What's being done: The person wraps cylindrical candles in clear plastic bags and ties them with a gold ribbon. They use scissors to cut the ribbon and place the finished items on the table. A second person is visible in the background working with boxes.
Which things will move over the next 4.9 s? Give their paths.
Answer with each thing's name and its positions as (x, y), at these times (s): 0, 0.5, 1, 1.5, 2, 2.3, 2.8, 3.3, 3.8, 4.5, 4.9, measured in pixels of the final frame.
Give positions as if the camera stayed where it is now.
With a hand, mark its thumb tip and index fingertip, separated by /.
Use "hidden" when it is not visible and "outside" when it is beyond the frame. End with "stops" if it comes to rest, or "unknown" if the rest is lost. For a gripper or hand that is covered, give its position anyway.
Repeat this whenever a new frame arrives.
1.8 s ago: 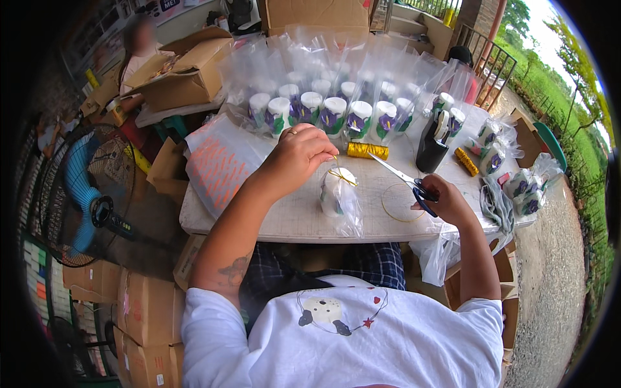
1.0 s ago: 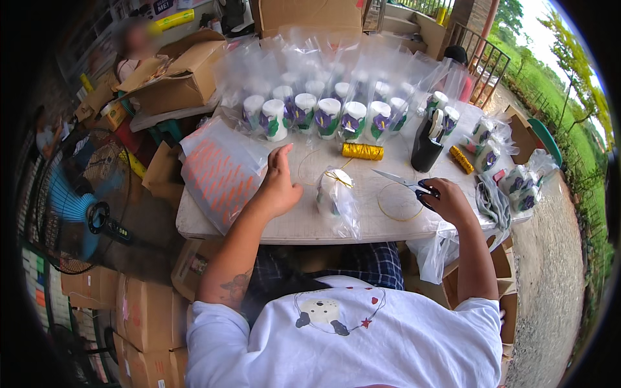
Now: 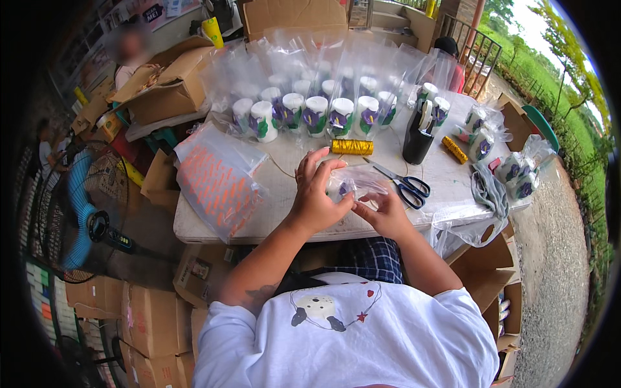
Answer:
bagged white candle with purple flower: (342, 188) (339, 181) (335, 190) (335, 183) (322, 180) (310, 179) (295, 182) (301, 182) (302, 172) (310, 183) (313, 183)
left hand: (347, 191)/(340, 166) (351, 188)/(336, 149) (333, 163)/(342, 156) (353, 194)/(321, 159) (337, 193)/(322, 169) (305, 180)/(307, 158) (289, 191)/(292, 149) (289, 193)/(295, 148) (291, 175)/(291, 152) (313, 203)/(301, 143) (309, 208)/(328, 153)
right hand: (355, 199)/(358, 177) (333, 135)/(335, 128) (415, 121)/(412, 120) (427, 123)/(424, 127) (421, 139)/(420, 142) (424, 153)/(422, 154) (349, 193)/(354, 191) (340, 192)/(341, 198) (334, 190)/(334, 178) (424, 129)/(423, 132) (426, 147)/(425, 148)

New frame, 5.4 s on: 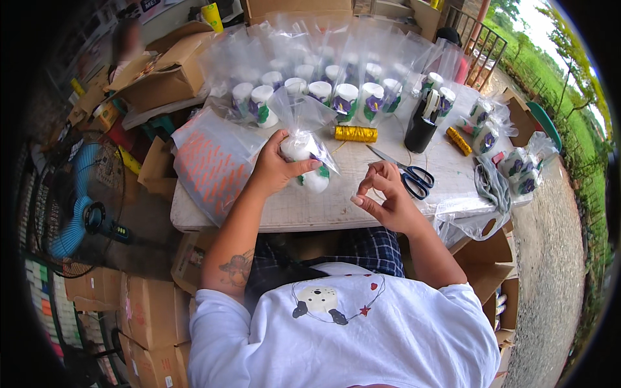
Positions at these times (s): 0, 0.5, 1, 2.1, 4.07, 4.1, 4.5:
bagged white candle with purple flower: (306, 160) (292, 154) (297, 155) (278, 150) (484, 143) stops
left hand: (317, 163)/(303, 136) (303, 173)/(289, 128) (289, 151)/(284, 120) (269, 156)/(266, 117) (318, 188)/(315, 170) (318, 185)/(315, 167) (329, 149)/(324, 134)
right hand: (360, 197)/(365, 190) (356, 189)/(357, 174) (340, 169)/(344, 136) (332, 184)/(330, 190) (470, 144)/(495, 147) (470, 145)/(495, 146) (424, 162)/(438, 146)

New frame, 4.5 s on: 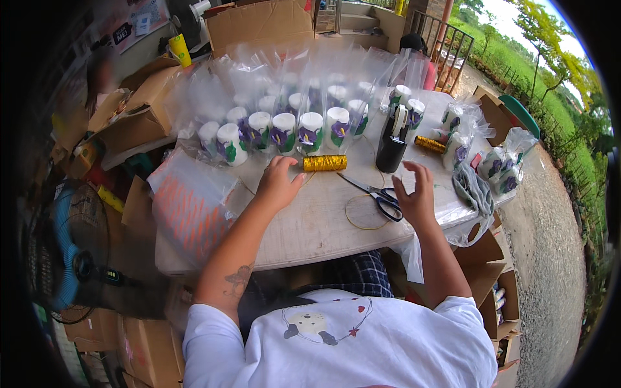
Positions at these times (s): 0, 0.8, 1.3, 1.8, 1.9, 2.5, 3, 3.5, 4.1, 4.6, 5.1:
bagged white candle with purple flower: (338, 127) (338, 127) (338, 127) (338, 127) (338, 127) (338, 127) (338, 127) (338, 127) (305, 184) (282, 207) (283, 215)
gold ribbon spool: (325, 163) (401, 129) (332, 191) (345, 190) (353, 163) (356, 151) (362, 153) stops
thin gold ribbon strand: hidden (298, 208) (288, 203) (277, 196) (265, 182) (319, 209) (299, 198) (329, 208) hidden hidden hidden
left hand: (300, 180)/(293, 166) (259, 199)/(255, 198) (341, 228)/(347, 223) (184, 196)/(184, 196) (178, 198)/(178, 197) (273, 230)/(275, 213) (269, 204)/(276, 191) (309, 227)/(306, 202) (307, 211)/(278, 168) (295, 228)/(277, 181) (271, 207)/(253, 185)
right hand: (398, 181)/(410, 164) (413, 130)/(394, 124) (374, 170)/(329, 186) (354, 187)/(353, 178) (358, 155)/(362, 159) (349, 131)/(363, 134) (325, 205)/(323, 203) (341, 111)/(366, 84) (313, 106)/(315, 110) (352, 160)/(349, 150) (334, 198)/(338, 188)

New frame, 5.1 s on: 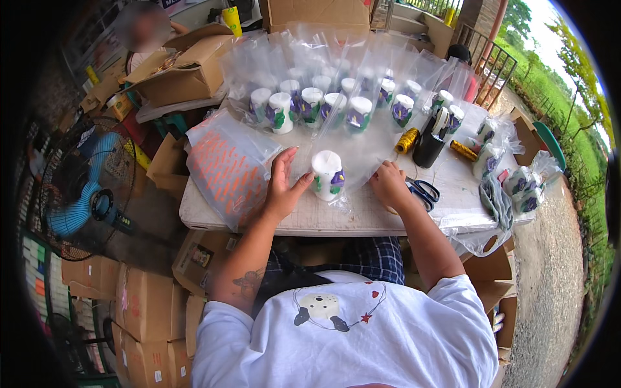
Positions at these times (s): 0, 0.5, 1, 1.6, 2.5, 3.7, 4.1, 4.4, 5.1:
thin gold ribbon strand: hidden (369, 182) (374, 181) (360, 213) (330, 176) (328, 135) (327, 129) (341, 129) (336, 133)
left hand: (311, 177)/(296, 153) (362, 233)/(365, 229) (354, 219)/(360, 216) (346, 211)/(350, 203) (309, 150)/(309, 151) (337, 144)/(341, 143) (333, 141)/(336, 143) (335, 140)/(336, 143) (332, 145)/(331, 147)
right hand: (368, 181)/(373, 173) (378, 186)/(385, 177) (382, 183)/(385, 180) (368, 220)/(359, 221) (355, 147)/(347, 140) (328, 124)/(325, 125) (358, 131)/(346, 132) (347, 190)/(347, 188) (348, 153)/(339, 151)

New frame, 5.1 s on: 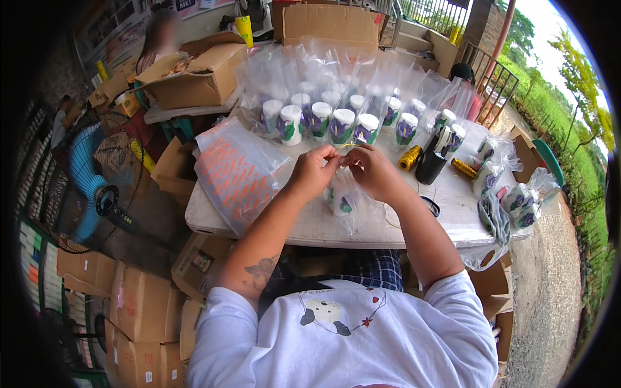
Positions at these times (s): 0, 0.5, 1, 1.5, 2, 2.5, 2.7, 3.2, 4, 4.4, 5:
thin gold ribbon strand: (344, 147) (341, 144) (339, 146) (341, 152) (338, 175) (339, 167) (336, 169) (340, 166) (345, 172) stops
left hand: (340, 159)/(339, 161) (341, 153)/(347, 157) (319, 156)/(323, 160) (317, 156)/(316, 159) (315, 170)/(318, 148) (320, 180)/(326, 173) (318, 183)/(318, 179) (325, 165)/(330, 162) (339, 176)/(341, 169) stops
right hand: (355, 167)/(346, 165) (348, 159)/(349, 157) (372, 157)/(364, 159) (364, 156)/(356, 169) (359, 181)/(357, 175) (355, 169)/(354, 171) (354, 163)/(350, 166) (349, 171)/(348, 169) (351, 179)/(357, 172) (349, 180)/(351, 173) (348, 182)/(347, 172)

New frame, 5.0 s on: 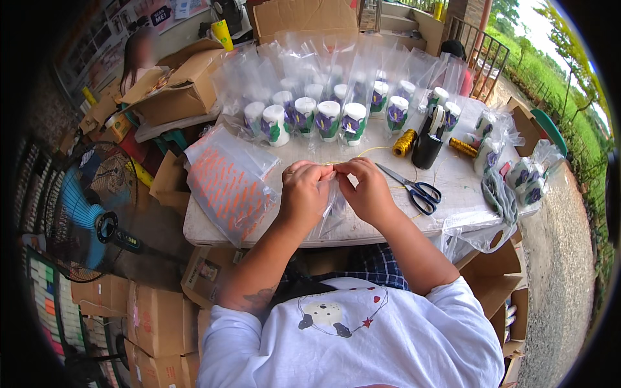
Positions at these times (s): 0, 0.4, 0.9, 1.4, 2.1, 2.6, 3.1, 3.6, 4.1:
thin gold ribbon strand: (333, 167) (330, 169) (334, 168) (333, 172) (336, 172) (342, 178) stops
left hand: (330, 175)/(328, 169) (327, 172)/(328, 169) (330, 169)/(334, 171) (322, 172)/(325, 173) (322, 177)/(322, 171) (347, 219)/(348, 202) stops
right hand: (339, 179)/(338, 169) (342, 174)/(337, 169) (346, 178)/(338, 172) (351, 179)/(348, 170) (367, 172)/(362, 163) (353, 178)/(347, 173) (356, 185)/(347, 179) (354, 185)/(348, 177) (360, 183)/(353, 173)

